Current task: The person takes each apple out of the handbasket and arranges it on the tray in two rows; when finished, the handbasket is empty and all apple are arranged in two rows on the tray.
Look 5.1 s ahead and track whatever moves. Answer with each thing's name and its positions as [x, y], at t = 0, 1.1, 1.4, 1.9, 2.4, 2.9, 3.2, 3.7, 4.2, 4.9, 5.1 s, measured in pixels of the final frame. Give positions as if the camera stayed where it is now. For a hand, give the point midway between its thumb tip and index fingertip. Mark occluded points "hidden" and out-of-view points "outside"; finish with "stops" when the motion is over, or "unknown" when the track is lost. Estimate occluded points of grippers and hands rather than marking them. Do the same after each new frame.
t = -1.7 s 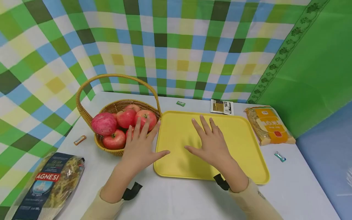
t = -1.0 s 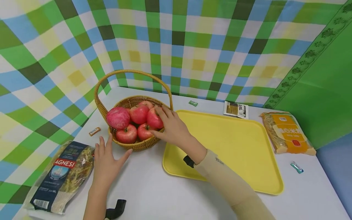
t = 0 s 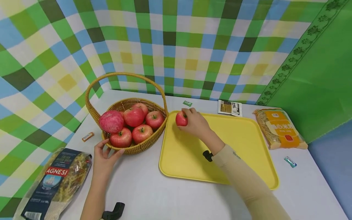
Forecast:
red apple: [134, 117] [134, 116] [133, 115] [161, 117] [212, 121] stops
mottled pink-red apple: [112, 122] [112, 122] [112, 122] [112, 122] [112, 122] [112, 122] [112, 122] [112, 122] [112, 117] [227, 112] [240, 122]
right hand: [182, 118] [136, 114] [133, 113] [163, 116] [215, 120] [211, 118] [192, 111] [125, 115] [114, 116] [230, 112] [243, 120]

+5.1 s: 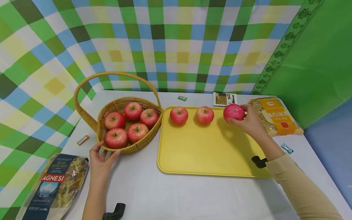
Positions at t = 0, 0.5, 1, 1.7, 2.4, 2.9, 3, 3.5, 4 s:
red apple: [138, 133] [138, 133] [138, 133] [136, 133] [134, 126] [218, 103] [239, 102] [253, 117] [251, 118]
right hand: [238, 111] [235, 114] [207, 104] [133, 131] [135, 125] [218, 101] [240, 100] [255, 113] [250, 106]

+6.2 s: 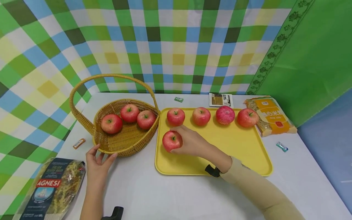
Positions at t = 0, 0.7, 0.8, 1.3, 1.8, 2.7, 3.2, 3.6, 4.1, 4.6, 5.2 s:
red apple: [173, 141] [180, 139] stops
red apple: [146, 120] [146, 120] [145, 120] [142, 118] [140, 119] [207, 139] stops
red apple: [130, 113] [130, 113] [130, 113] [130, 113] [130, 113] [130, 113] [130, 113] [130, 113] [129, 112] [126, 112] [190, 119]
right hand: [172, 141] [154, 123] [145, 120] [140, 118] [142, 119] [208, 138] [180, 121] [135, 110] [129, 111] [127, 110] [192, 121]

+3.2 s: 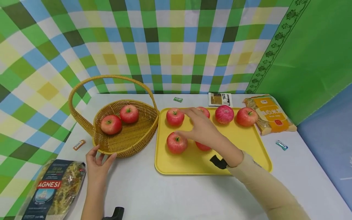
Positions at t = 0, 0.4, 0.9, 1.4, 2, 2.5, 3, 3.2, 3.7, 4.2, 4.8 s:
red apple: [129, 114] [129, 114] [128, 113] [125, 112] [189, 120] [232, 137] stops
right hand: [179, 122] [134, 111] [129, 112] [126, 111] [191, 121] [235, 136] [235, 134] [230, 127] [151, 119] [112, 122] [114, 121]

